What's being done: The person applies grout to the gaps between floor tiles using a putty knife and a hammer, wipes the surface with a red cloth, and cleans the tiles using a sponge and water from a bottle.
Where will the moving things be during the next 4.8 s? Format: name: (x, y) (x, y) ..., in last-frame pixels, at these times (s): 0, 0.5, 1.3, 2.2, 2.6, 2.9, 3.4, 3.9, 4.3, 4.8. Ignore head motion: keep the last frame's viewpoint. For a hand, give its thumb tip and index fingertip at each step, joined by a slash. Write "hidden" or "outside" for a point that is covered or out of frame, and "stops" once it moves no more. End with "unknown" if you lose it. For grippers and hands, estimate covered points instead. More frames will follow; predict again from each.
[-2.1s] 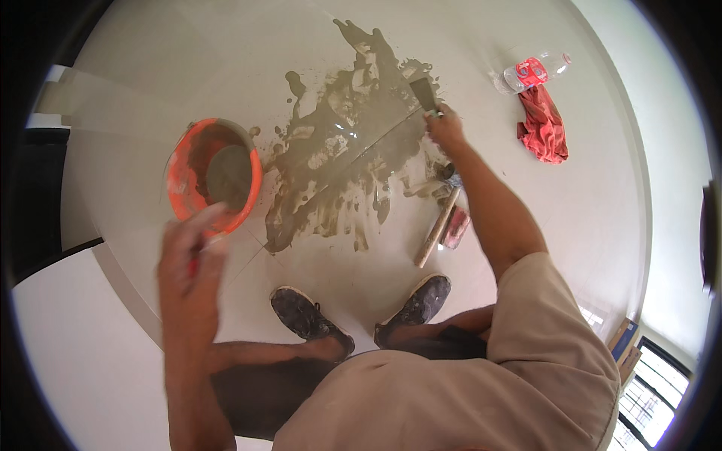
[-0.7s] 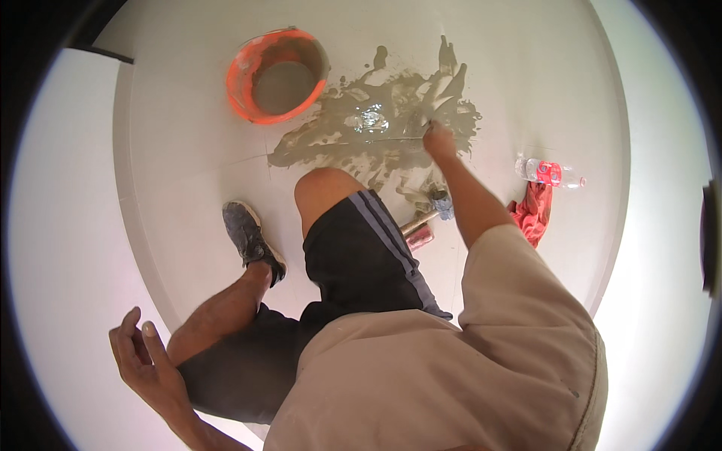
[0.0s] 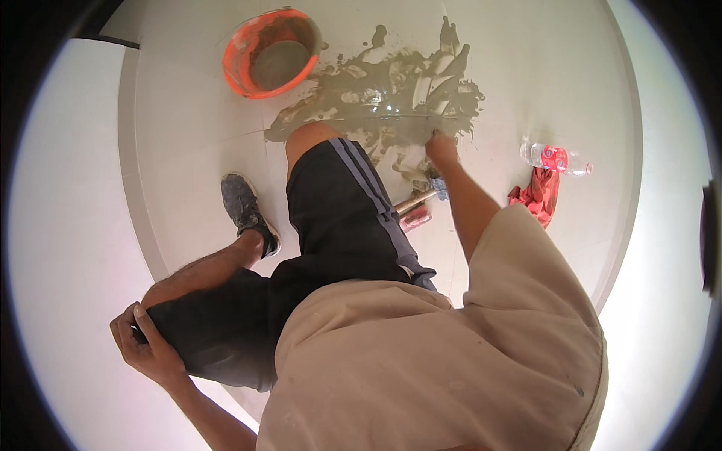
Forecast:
putty knife with green handle: (434, 129) (453, 128) (392, 149) (339, 94) (299, 125) (377, 82) (392, 75) (380, 96) (423, 87) (412, 166)
left hand: (134, 309)/(140, 310) (136, 317)/(142, 319) (136, 315)/(142, 319) (144, 321)/(150, 323) (149, 323)/(155, 323) (146, 325)/(152, 326) (145, 316)/(151, 318) stops
right hand: (435, 136)/(435, 133) (449, 139)/(450, 138) (395, 168)/(396, 151) (355, 101)/(347, 95) (316, 123)/(307, 121) (381, 87)/(376, 84) (395, 83)/(392, 76) (397, 105)/(391, 98) (428, 96)/(421, 90) (415, 178)/(414, 163)

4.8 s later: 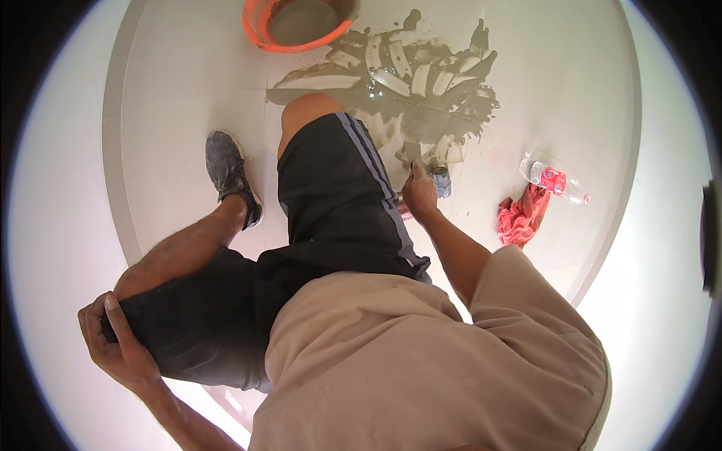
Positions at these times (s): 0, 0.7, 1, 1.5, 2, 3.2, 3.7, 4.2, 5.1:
putty knife with green handle: (413, 157) (435, 142) (434, 130) (392, 144) (362, 151) (436, 70) (453, 96) (434, 113) (428, 115)
right hand: (413, 169)/(415, 154) (432, 155)/(435, 146) (428, 148)/(430, 140) (394, 167)/(397, 148) (357, 172)/(363, 148) (435, 82)/(432, 77) (453, 107)/(451, 103) (440, 116)/(438, 109) (439, 121)/(436, 115)

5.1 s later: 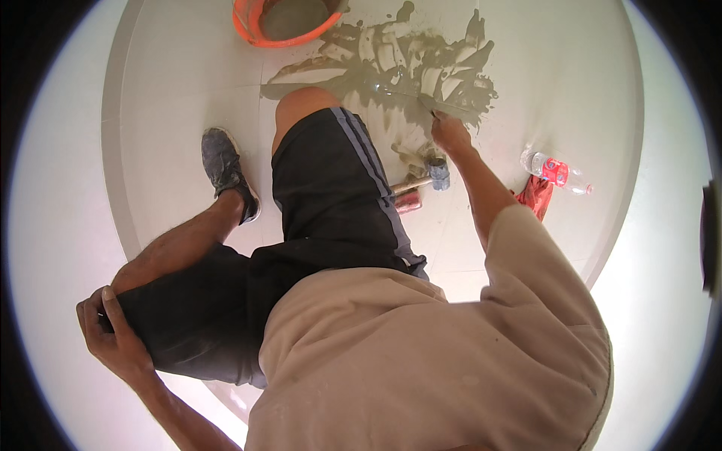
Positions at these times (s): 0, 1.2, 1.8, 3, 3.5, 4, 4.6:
putty knife with green handle: (430, 107) (437, 121) (453, 132) (427, 103) (400, 92) (439, 104) (479, 108)
left hand: (102, 292)/(108, 295) (102, 290)/(109, 293) (102, 292)/(108, 295) (102, 294)/(108, 297) (104, 295)/(110, 299) (101, 290)/(108, 294) (103, 277)/(109, 280)
right hand: (440, 114)/(437, 107) (437, 133)/(437, 124) (451, 143)/(453, 134) (433, 108)/(429, 97) (406, 104)/(395, 91) (447, 110)/(440, 99) (477, 114)/(476, 109)

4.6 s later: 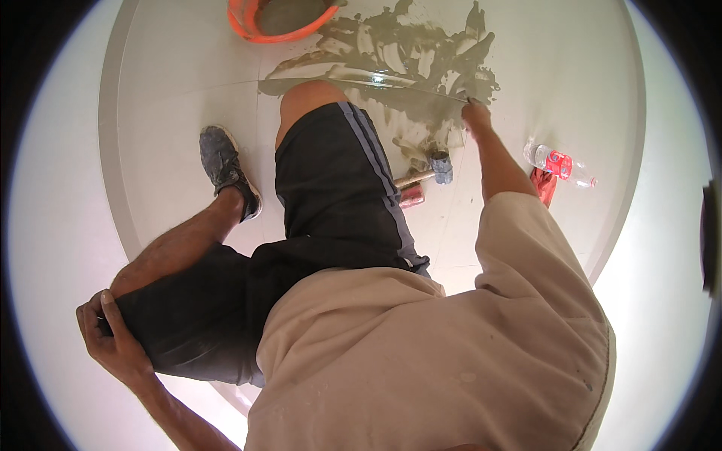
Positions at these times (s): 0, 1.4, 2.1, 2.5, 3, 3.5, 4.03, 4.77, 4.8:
putty knife with green handle: (465, 98) (445, 126) (423, 117) (407, 116) (383, 105) (403, 109) (414, 132) (305, 112) (297, 123)
left hand: (103, 297)/(109, 300) (101, 305)/(106, 309) (100, 300)/(106, 303) (100, 296)/(104, 299) (99, 293)/(103, 297) (101, 297)/(105, 299) (101, 295)/(104, 297) (321, 147)/(326, 153) (323, 140)/(334, 148)
right hand: (463, 105)/(461, 99) (450, 143)/(446, 127) (415, 134)/(419, 123) (397, 133)/(404, 120) (376, 133)/(385, 112) (393, 135)/(401, 120) (404, 146)/(411, 135) (337, 168)/(347, 141) (335, 172)/(342, 146)

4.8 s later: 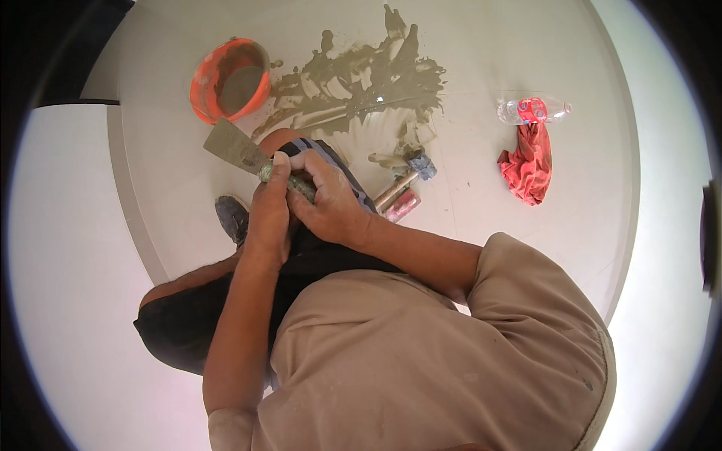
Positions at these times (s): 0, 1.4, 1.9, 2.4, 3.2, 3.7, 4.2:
putty knife with green handle: (255, 159) (113, 351) stops
rubber mallet with wooden handle: (406, 179) (349, 84) (336, 78) (334, 85) (337, 92) (340, 87) (337, 84)
left hand: (278, 165)/(297, 170) (106, 345)/(122, 322) stops
right hand: (290, 185)/(291, 165) (358, 97)/(363, 93) (358, 95)/(361, 90) (356, 102)/(362, 100) stops

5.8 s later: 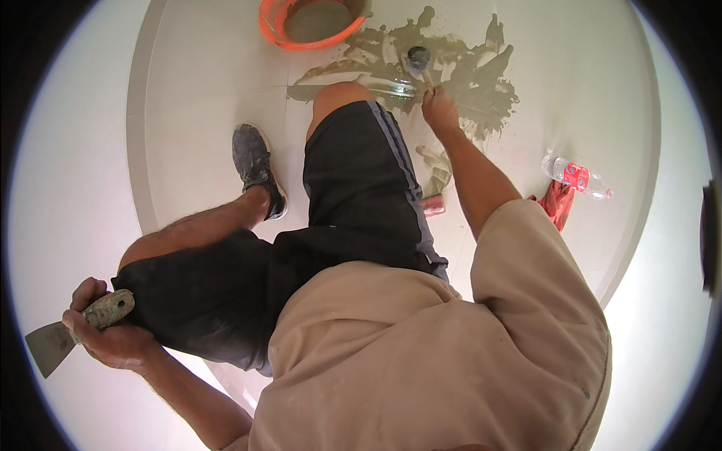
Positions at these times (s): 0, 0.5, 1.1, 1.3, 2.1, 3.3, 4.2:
rubber mallet with wooden handle: (423, 70) (433, 67) (430, 65) (430, 63) (427, 67) (423, 66) (385, 72)
right hand: (431, 86)/(438, 89) (434, 87)/(441, 90) (432, 88)/(439, 93) (431, 85)/(438, 91) (429, 89)/(437, 93) (425, 88)/(433, 95) (396, 92)/(407, 94)

